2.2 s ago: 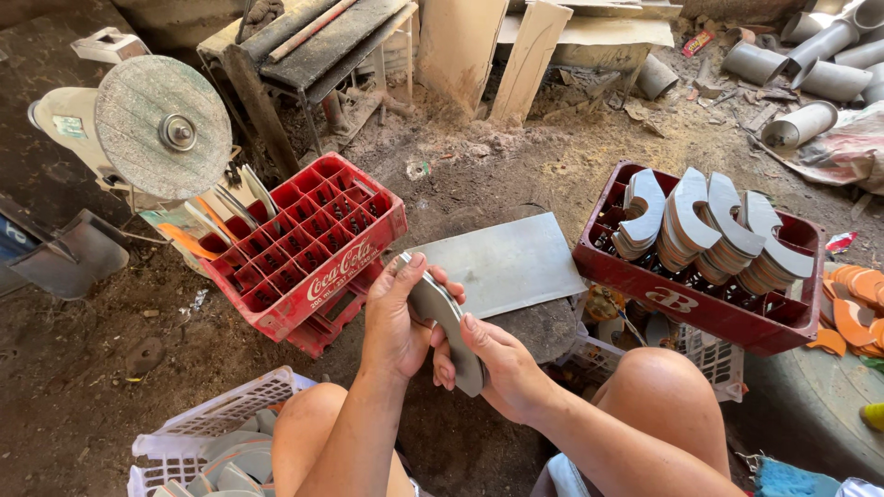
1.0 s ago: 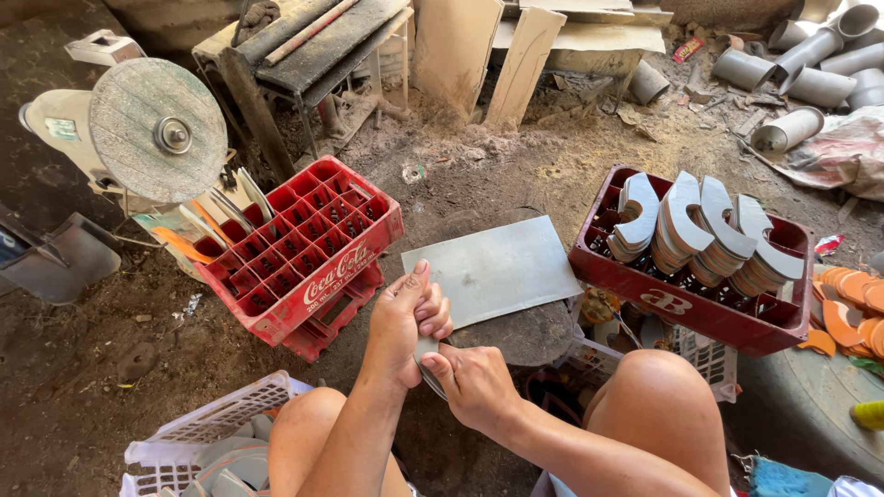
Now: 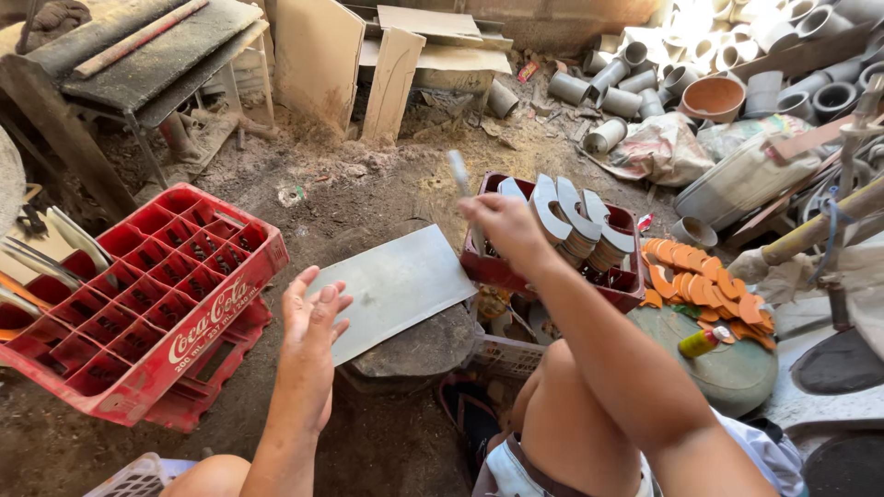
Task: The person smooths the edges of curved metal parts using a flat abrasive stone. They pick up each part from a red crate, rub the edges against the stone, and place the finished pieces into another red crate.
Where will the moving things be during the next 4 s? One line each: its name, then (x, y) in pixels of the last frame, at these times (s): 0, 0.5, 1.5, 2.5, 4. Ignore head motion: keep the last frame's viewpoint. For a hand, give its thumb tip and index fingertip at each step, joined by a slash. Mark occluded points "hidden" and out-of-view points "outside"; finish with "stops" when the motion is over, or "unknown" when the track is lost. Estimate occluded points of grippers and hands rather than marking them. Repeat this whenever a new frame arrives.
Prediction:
stack of gray curved parts: (461, 179) (523, 192) (511, 194) (501, 205) (501, 205)
gray hook-shaped flat part: (76, 240) (76, 240) (76, 240) (76, 240) (54, 250)
pale flat abrasive stone: (86, 236) (86, 236) (86, 236) (86, 236) (66, 249)
left hand: (324, 291)/(315, 271) (346, 291)/(337, 271) (351, 291)/(338, 270) (244, 258)/(243, 259) (6, 218)/outside
right hand: (467, 211)/(464, 219) (531, 192)/(539, 197) (493, 231)/(506, 209) (301, 314)/(316, 273) (335, 362)/(335, 325)

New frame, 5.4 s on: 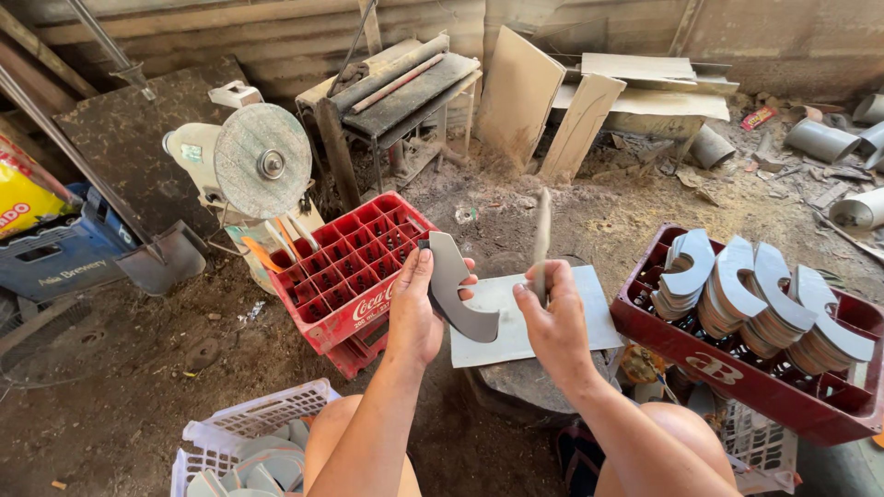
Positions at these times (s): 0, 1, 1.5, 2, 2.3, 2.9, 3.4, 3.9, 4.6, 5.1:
gray hook-shaped flat part: (450, 293) (438, 267) (451, 276) (448, 297) (437, 297) (434, 299) (434, 302) (414, 308) (410, 310) (407, 314)
pale flat abrasive stone: (543, 242) (452, 296) (485, 284) (478, 284) (458, 305) (455, 304) (451, 308) (444, 329) (441, 326) (482, 310)
left hand: (424, 252)/(445, 248) (413, 269)/(422, 255) (417, 262)/(439, 254) (414, 250)/(452, 249) (403, 255)/(439, 248) (408, 257)/(442, 247) (409, 258)/(443, 252) (369, 258)/(404, 248) (370, 256)/(404, 252) (358, 253)/(399, 249)
right hand: (513, 284)/(525, 280) (459, 327)/(475, 301) (472, 311)/(490, 300) (469, 318)/(479, 300) (455, 339)/(472, 322) (451, 340)/(466, 316) (450, 344)/(468, 323) (449, 372)/(470, 333) (443, 372)/(452, 332) (464, 351)/(458, 330)

